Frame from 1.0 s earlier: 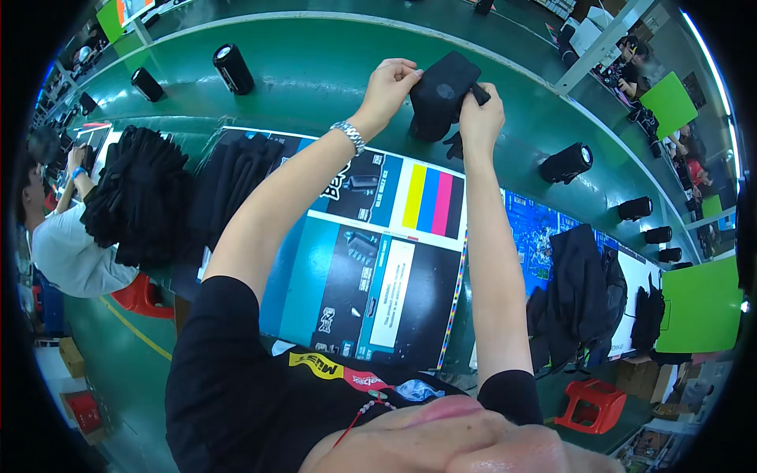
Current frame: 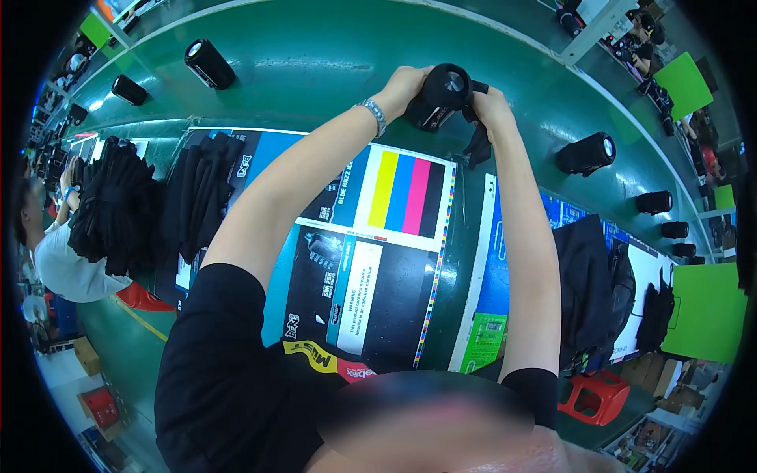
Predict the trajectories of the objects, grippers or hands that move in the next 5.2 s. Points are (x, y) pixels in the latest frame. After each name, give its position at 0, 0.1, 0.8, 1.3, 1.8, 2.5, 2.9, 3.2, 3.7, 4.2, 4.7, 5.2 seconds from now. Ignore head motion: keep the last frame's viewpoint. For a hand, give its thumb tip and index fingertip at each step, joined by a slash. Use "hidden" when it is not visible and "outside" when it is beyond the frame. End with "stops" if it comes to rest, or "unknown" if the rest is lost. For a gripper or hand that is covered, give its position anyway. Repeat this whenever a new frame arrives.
black cylindrical speaker: (438, 97) (449, 99) (460, 106) (411, 73) (408, 76) (456, 76) (469, 78) (470, 92) (534, 126) stops
black fabric sleeve: (435, 99) (446, 102) (459, 114) (408, 73) (410, 79) (457, 75) (469, 76) (468, 99) (532, 129) stops
black fabric sleeve: hidden hidden hidden hidden hidden hidden hidden hidden (536, 138) (359, 183) (337, 176) (352, 176)
black fabric sleeve: hidden hidden hidden hidden hidden hidden hidden hidden (518, 145) (356, 200) (402, 183) (384, 250)
left hand: (434, 63)/(440, 77) (428, 69)/(425, 81) (482, 82)/(470, 61) (372, 63)/(375, 56) (434, 45)/(431, 39) (473, 46)/(465, 43) (437, 26)/(456, 41) (440, 55)/(463, 72) (417, 60)/(426, 70) (338, 159)/(348, 158) (309, 157)/(321, 157) (329, 187)/(317, 190)
right hand: (460, 89)/(458, 96) (462, 95)/(459, 99) (474, 114)/(472, 104) (431, 64)/(429, 70) (408, 94)/(439, 69) (455, 117)/(470, 92) (480, 36)/(472, 46) (482, 68)/(476, 72) (575, 126)/(550, 121) (387, 157)/(375, 152) (439, 167)/(429, 153) (386, 183)/(386, 178)

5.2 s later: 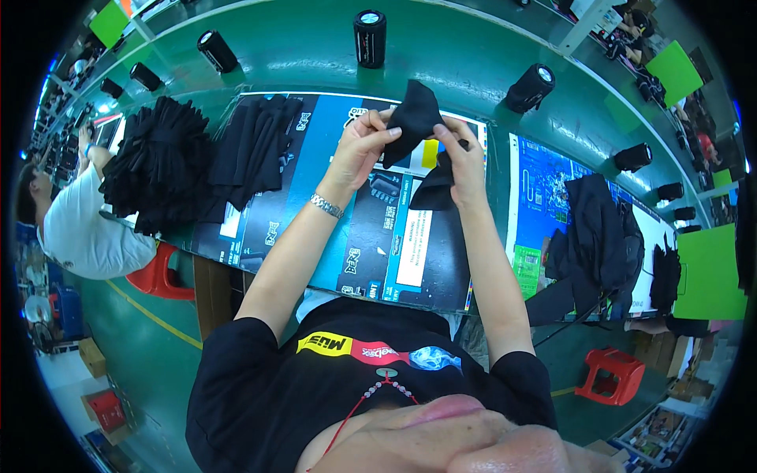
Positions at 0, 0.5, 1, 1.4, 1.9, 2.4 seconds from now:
black fabric sleeve: (410, 121) (409, 135) (374, 128) (398, 51) (414, 31) (434, 46)
black fabric sleeve: (435, 186) (427, 167) (419, 149) (436, 90) (439, 69) (467, 92)
left hand: (392, 128)/(381, 130) (400, 126)/(407, 112) (363, 82)/(374, 100) (387, 30)/(391, 30) (397, 20)/(402, 24) (437, 9)/(439, 30)
right hand: (438, 126)/(436, 125) (422, 128)/(409, 102) (402, 102)/(386, 81) (425, 31)/(422, 26) (432, 20)/(433, 28) (448, 38)/(452, 49)

